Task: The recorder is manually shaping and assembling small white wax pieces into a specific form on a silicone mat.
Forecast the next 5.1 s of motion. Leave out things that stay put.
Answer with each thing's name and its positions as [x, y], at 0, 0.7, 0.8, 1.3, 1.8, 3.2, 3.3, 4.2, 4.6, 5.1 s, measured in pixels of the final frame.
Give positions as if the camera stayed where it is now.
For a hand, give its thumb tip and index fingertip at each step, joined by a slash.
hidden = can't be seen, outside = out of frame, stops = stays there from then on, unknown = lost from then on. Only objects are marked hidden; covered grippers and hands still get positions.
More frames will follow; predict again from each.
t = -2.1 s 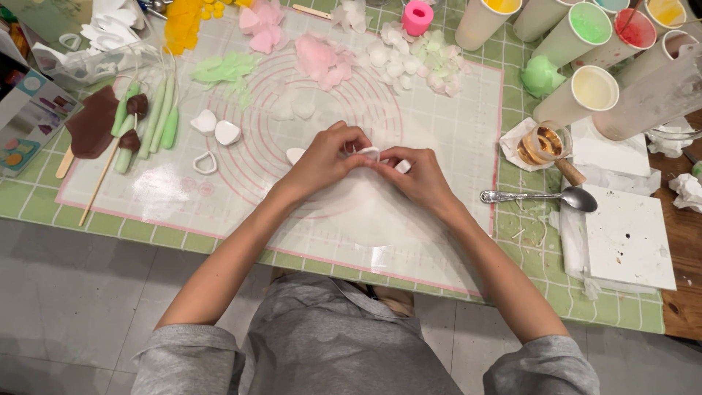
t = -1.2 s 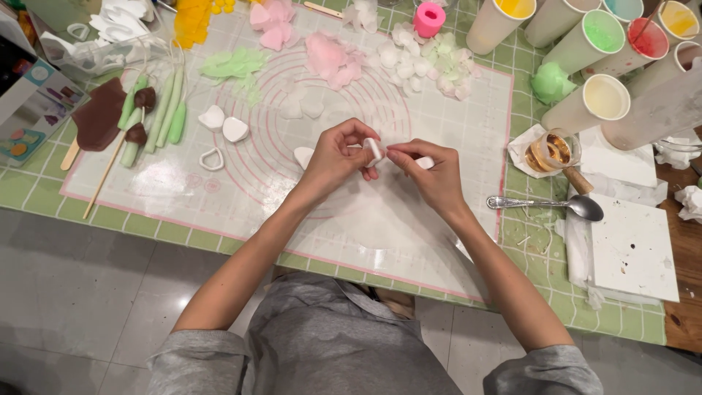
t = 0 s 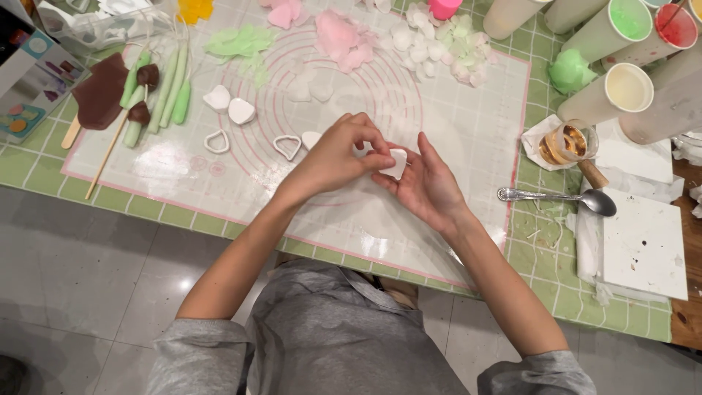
white petal mold half, concave: [394, 163] [397, 160] [403, 158] [396, 162] [399, 162] [398, 159] [398, 157] [379, 159] [384, 156] [392, 157]
white petal mold half, domed: [311, 139] [311, 139] [311, 139] [392, 151] [399, 156] [396, 153] [395, 152] [357, 152] [336, 157] [311, 163]
left hand: [391, 163]/[382, 159] [363, 145]/[353, 129] [334, 151]/[329, 124] [400, 176]/[396, 139] [405, 174]/[403, 131] [394, 150]/[397, 138] [396, 150]/[400, 138] [366, 162]/[353, 144] [346, 155]/[338, 135] [389, 168]/[381, 149]
right hand: [423, 132]/[376, 146] [418, 145]/[388, 143] [424, 143]/[393, 144] [428, 134]/[385, 141] [415, 147]/[390, 145] [405, 144]/[389, 146] [407, 143]/[391, 143] [389, 152]/[368, 144] [404, 148]/[379, 144] [405, 149]/[387, 147]

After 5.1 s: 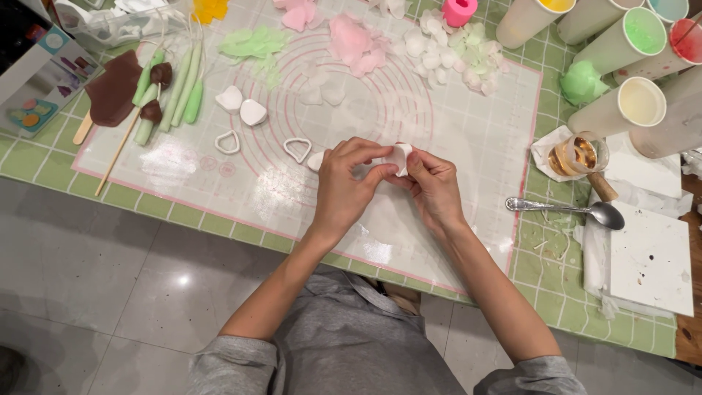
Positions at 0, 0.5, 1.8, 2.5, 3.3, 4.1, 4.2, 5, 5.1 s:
white petal-shaped outline cutter: [297, 149] [297, 149] [297, 149] [297, 149] [347, 161] [367, 164] stops
white petal mold half, concave: [399, 159] [402, 168] [411, 189] [449, 169] [455, 184] hidden hidden hidden hidden
translucent white wax petal: [398, 159] [401, 166] [415, 182] [305, 95] [319, 84] [319, 84] hidden hidden hidden
left hand: [397, 171]/[390, 152] [396, 165]/[392, 153] [397, 190]/[421, 186] [299, 76]/[304, 70] [348, 173]/[353, 128] [361, 172]/[363, 152] stops
right hand: [413, 152]/[394, 149] [416, 172]/[392, 144] [427, 185]/[396, 169] [470, 159]/[435, 148] [424, 181]/[422, 165] [366, 182]/[372, 165] [365, 182]/[371, 167] [363, 179]/[374, 169] [369, 184]/[372, 158]

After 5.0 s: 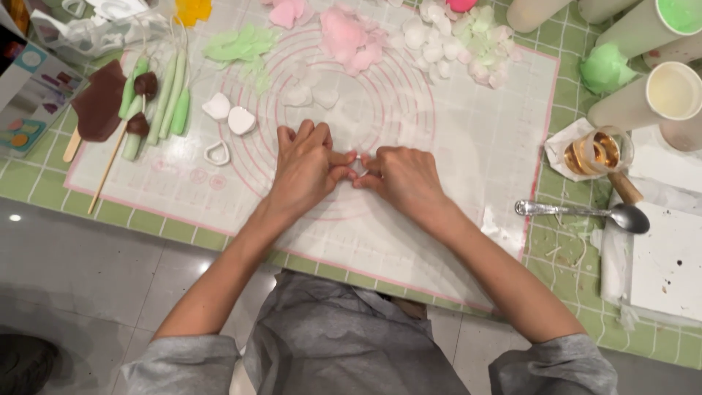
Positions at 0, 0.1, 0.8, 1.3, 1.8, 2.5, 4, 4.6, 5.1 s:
white petal-shaped outline cutter: [359, 166] [357, 170] [354, 172] [353, 178] [350, 179] [351, 176] [357, 150] [357, 159] [348, 161]
white petal mold half, concave: hidden hidden hidden hidden hidden hidden hidden [407, 187] [395, 198]
translucent white wax petal: hidden hidden hidden hidden [350, 180] [350, 177] [355, 154] [358, 165] [365, 173]
left hand: [353, 178]/[353, 155] [352, 181]/[351, 157] [356, 190]/[352, 164] [334, 187]/[359, 164] [338, 191]/[357, 166] [337, 188]/[344, 161] [351, 153]/[355, 141] [359, 172]/[366, 157] [357, 168]/[342, 164]
right hand: [355, 187]/[367, 175] [361, 193]/[364, 164] [363, 204]/[367, 169] [357, 203]/[367, 176] [355, 194]/[370, 186] [355, 191]/[364, 181] [371, 164]/[364, 140] [366, 180]/[360, 160] [378, 176]/[368, 180]

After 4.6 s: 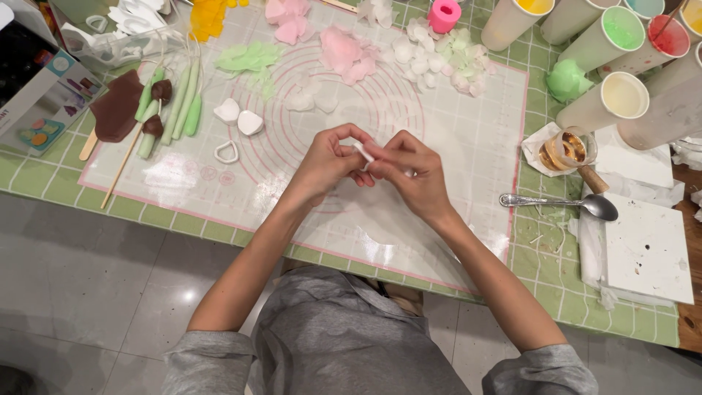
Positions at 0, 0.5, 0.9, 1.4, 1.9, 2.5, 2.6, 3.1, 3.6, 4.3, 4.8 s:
white petal-shaped outline cutter: [363, 153] [355, 156] [304, 167] [292, 166] stops
white petal mold half, concave: [410, 172] [398, 186] [405, 174] [441, 176] [465, 192] [480, 194] [482, 193] [471, 168] [405, 147] stops
translucent white wax petal: [366, 155] [371, 164] [387, 134] [438, 130] hidden hidden hidden [471, 125] [407, 144] stops
left hand: [366, 162]/[372, 149] [364, 159]/[351, 156] [289, 165]/[311, 137] [413, 137]/[407, 138] [581, 135]/[584, 132] [566, 135]/[570, 137] [572, 132]/[579, 131] [475, 118]/[464, 121] [400, 141]/[403, 134] [401, 148]/[393, 144] [400, 144]/[389, 132]
right hand: [374, 167]/[369, 148] [383, 166]/[374, 171] [397, 146]/[385, 145] [446, 144]/[427, 143] [476, 167]/[463, 169] [492, 168]/[479, 172] [494, 167]/[481, 172] [479, 135]/[459, 135] [425, 138]/[398, 136] [422, 144]/[407, 153] [423, 139]/[398, 131]

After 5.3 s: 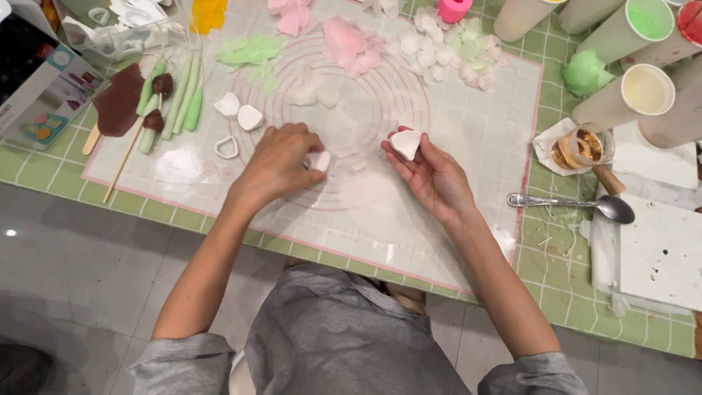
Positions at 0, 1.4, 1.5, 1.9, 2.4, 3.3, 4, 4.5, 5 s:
white petal-shaped outline cutter: [298, 160] [298, 160] [298, 160] [298, 160] [298, 160] [298, 160] [298, 160] [298, 160] [309, 177]
white petal mold half, concave: [406, 144] [411, 142] [406, 143] [404, 147] [403, 139] [385, 142] [379, 149] [452, 136] [528, 185]
white petal mold half, domed: [318, 161] [411, 136] [406, 137] [403, 142] [403, 133] [379, 138] hidden hidden [294, 131]
translucent white wax petal: [406, 143] hidden hidden hidden hidden hidden [379, 147] [307, 89] [326, 99]
left hand: [321, 181]/[317, 156] [414, 140]/[419, 119] [399, 135]/[409, 122] [392, 142]/[406, 130] [404, 133]/[407, 117] [379, 152]/[377, 124] [368, 148]/[366, 132] [312, 103]/[302, 89] [315, 174]/[309, 133]
right hand: [429, 133]/[399, 132] [416, 141]/[412, 127] [408, 140]/[406, 126] [395, 147]/[399, 130] [413, 131]/[399, 123] [408, 125]/[375, 131] [389, 148]/[373, 134] [471, 128]/[447, 116] [548, 156]/[534, 178]

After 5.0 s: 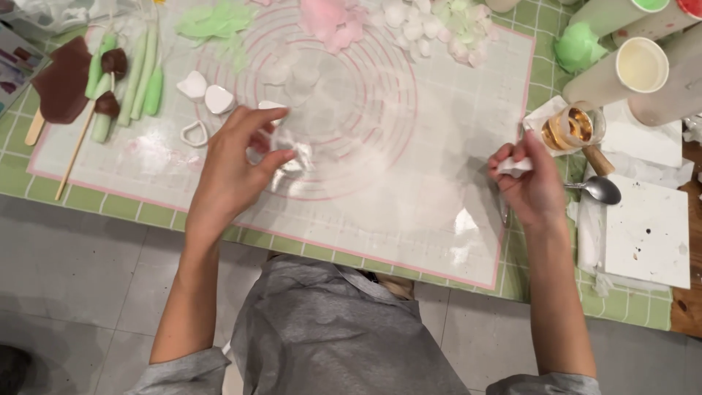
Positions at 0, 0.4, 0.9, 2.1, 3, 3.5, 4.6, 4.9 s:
white petal-shaped outline cutter: [288, 160] [408, 120] hidden [431, 116] [428, 110] [430, 108] [430, 106] [426, 102]
white petal mold half, concave: [514, 166] [479, 156] [486, 130] [487, 129] hidden hidden hidden hidden
left hand: [294, 158]/[285, 113] [394, 131]/[391, 124] [421, 107]/[429, 97] [432, 108]/[443, 114] [412, 105]/[423, 91] [419, 112]/[425, 99] stops
right hand: [535, 136]/[520, 158] [451, 143]/[447, 146] [468, 121]/[473, 112] [463, 115]/[458, 109] [434, 129]/[439, 97] [431, 127]/[438, 103] [428, 124]/[439, 103] [431, 121]/[435, 96]

